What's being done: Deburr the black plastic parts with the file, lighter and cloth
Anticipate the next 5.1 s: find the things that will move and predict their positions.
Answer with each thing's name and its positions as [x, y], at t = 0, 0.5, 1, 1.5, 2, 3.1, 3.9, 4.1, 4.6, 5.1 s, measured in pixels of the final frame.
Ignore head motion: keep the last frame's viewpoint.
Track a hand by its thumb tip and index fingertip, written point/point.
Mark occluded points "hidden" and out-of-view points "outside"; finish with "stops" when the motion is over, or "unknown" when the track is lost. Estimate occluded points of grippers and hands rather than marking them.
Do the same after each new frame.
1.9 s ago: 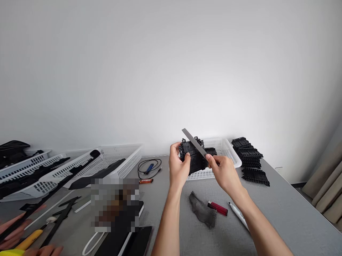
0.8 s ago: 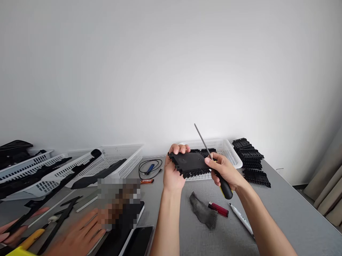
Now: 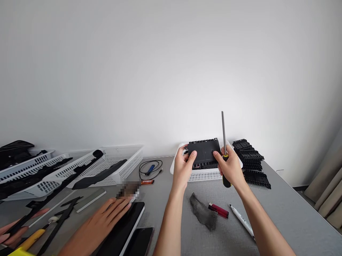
black rectangular plastic part: [204, 151] [200, 149] [197, 147] [199, 146] [199, 145] [199, 146] [190, 147] [188, 147] [207, 144] [203, 155]
metal file with yellow and black handle: [225, 148] [228, 145] [218, 154] [212, 161] [212, 161] [215, 161] [224, 158] [224, 156] [222, 160] [220, 164]
left hand: [197, 150]/[191, 145] [192, 150]/[185, 144] [189, 151]/[183, 141] [189, 151]/[186, 139] [188, 151]/[186, 138] [187, 151]/[184, 139] [183, 149]/[177, 139] [182, 148]/[175, 141] [211, 156]/[199, 154] [203, 159]/[195, 144]
right hand: [214, 151]/[222, 156] [226, 145]/[226, 151] [217, 151]/[223, 163] [206, 157]/[220, 170] [206, 156]/[221, 170] [208, 156]/[224, 168] [217, 154]/[233, 164] [219, 151]/[230, 164] [208, 153]/[210, 144] [208, 163]/[204, 150]

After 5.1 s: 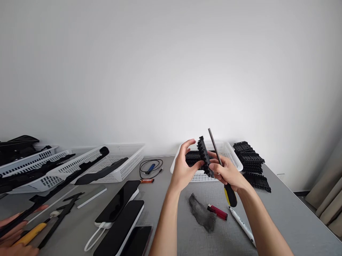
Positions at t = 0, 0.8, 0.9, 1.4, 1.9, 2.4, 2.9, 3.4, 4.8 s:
black rectangular plastic part: [204, 156] [195, 160] [196, 161] [195, 162] [195, 162] [196, 162] [196, 161] [195, 161] [199, 160]
left hand: [204, 160]/[196, 145] [193, 162]/[181, 152] [192, 162]/[181, 152] [192, 161]/[183, 155] [193, 161]/[181, 154] [194, 161]/[182, 155] [193, 161]/[180, 155] [193, 162]/[180, 154] [194, 162]/[183, 157]
right hand: [208, 164]/[204, 151] [219, 154]/[224, 163] [217, 156]/[225, 166] [210, 163]/[225, 173] [210, 162]/[228, 172] [211, 162]/[229, 172] [211, 161]/[229, 171] [210, 161]/[227, 172] [212, 159]/[211, 159]

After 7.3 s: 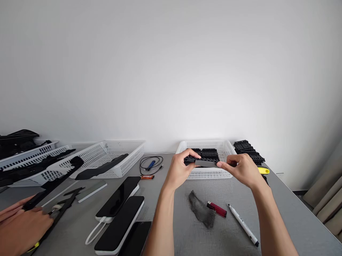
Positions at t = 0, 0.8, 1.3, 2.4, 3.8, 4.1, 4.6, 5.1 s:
black rectangular plastic part: [199, 161] [202, 158] [204, 158] [204, 156] [201, 159] [205, 156] [207, 159] [204, 164]
metal file with yellow and black handle: [229, 167] [226, 159] [227, 159] [232, 157] hidden [245, 206] [245, 207] [255, 215]
left hand: [195, 163]/[199, 160] [201, 155]/[200, 155] [200, 158]/[198, 152] [177, 144]/[184, 138] [197, 158]/[195, 159] [197, 160]/[196, 164] [197, 162]/[193, 166] [196, 156]/[194, 158]
right hand: [217, 163]/[233, 172] [212, 156]/[214, 161] [214, 156]/[215, 159] [218, 154]/[222, 154] unknown

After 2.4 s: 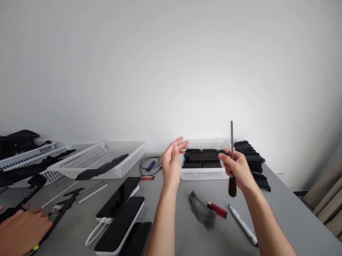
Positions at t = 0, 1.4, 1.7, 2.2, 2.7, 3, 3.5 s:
black rectangular plastic part: [204, 156] [201, 159] [206, 156] [207, 159] [204, 164] [211, 152] [211, 151]
metal file with yellow and black handle: [232, 157] hidden [245, 207] [246, 207] [256, 215] stops
left hand: [177, 144]/[184, 139] [198, 158]/[195, 160] [197, 160]/[196, 164] [197, 162]/[194, 166] [196, 156]/[194, 158] [201, 154]/[198, 141] [204, 156]/[203, 147]

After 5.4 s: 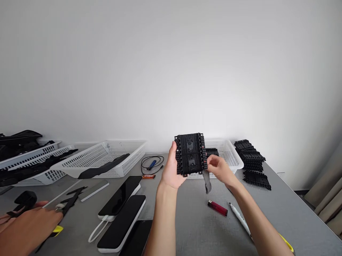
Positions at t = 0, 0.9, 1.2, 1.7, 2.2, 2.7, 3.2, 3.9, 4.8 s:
black rectangular plastic part: [190, 154] [201, 157] [186, 152] [196, 157] [185, 152] [203, 159] [190, 154] [201, 157] [206, 160]
gray cloth scrap: [207, 178] [214, 146] [201, 159] [217, 156] [204, 168] [212, 148] [198, 164] [209, 155] [211, 151]
left hand: [176, 140]/[197, 141] [189, 145]/[203, 145] [174, 140]/[191, 140] [184, 142]/[201, 144] [172, 140]/[187, 141] [197, 149]/[204, 146] [179, 141]/[194, 144] [191, 145]/[203, 144] [196, 148]/[203, 145]
right hand: [204, 166]/[208, 167] [218, 157]/[212, 143] [215, 179]/[200, 157] [223, 156]/[216, 142] [216, 180]/[200, 169] [219, 162]/[211, 147] [206, 180]/[196, 166] [213, 171]/[207, 153] [213, 170]/[206, 151]

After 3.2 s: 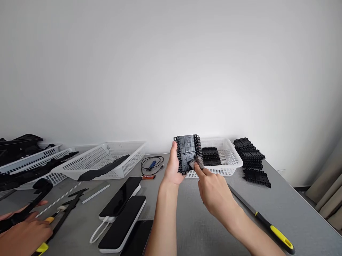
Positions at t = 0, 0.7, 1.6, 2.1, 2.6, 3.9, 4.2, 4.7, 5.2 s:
black rectangular plastic part: [188, 153] [199, 156] [204, 158] [194, 153] [203, 159] [207, 162] [197, 153] [205, 159] [191, 151]
gray cloth scrap: [196, 163] [207, 154] [209, 150] [199, 164] [209, 162] [208, 148] [192, 168] [209, 156] [203, 172]
left hand: [177, 141]/[193, 143] [188, 144]/[201, 143] [194, 147]/[201, 144] [183, 140]/[200, 142] [197, 144]/[213, 147] [204, 148]/[213, 152] [191, 142]/[202, 142] [199, 145]/[210, 148] [184, 140]/[198, 142]
right hand: [204, 179]/[194, 165] [211, 169]/[205, 152] [211, 168]/[204, 150] [205, 179]/[196, 165] [217, 163]/[210, 143] [215, 167]/[204, 146] [202, 185]/[189, 169] [216, 166]/[207, 144] [211, 176]/[195, 165]

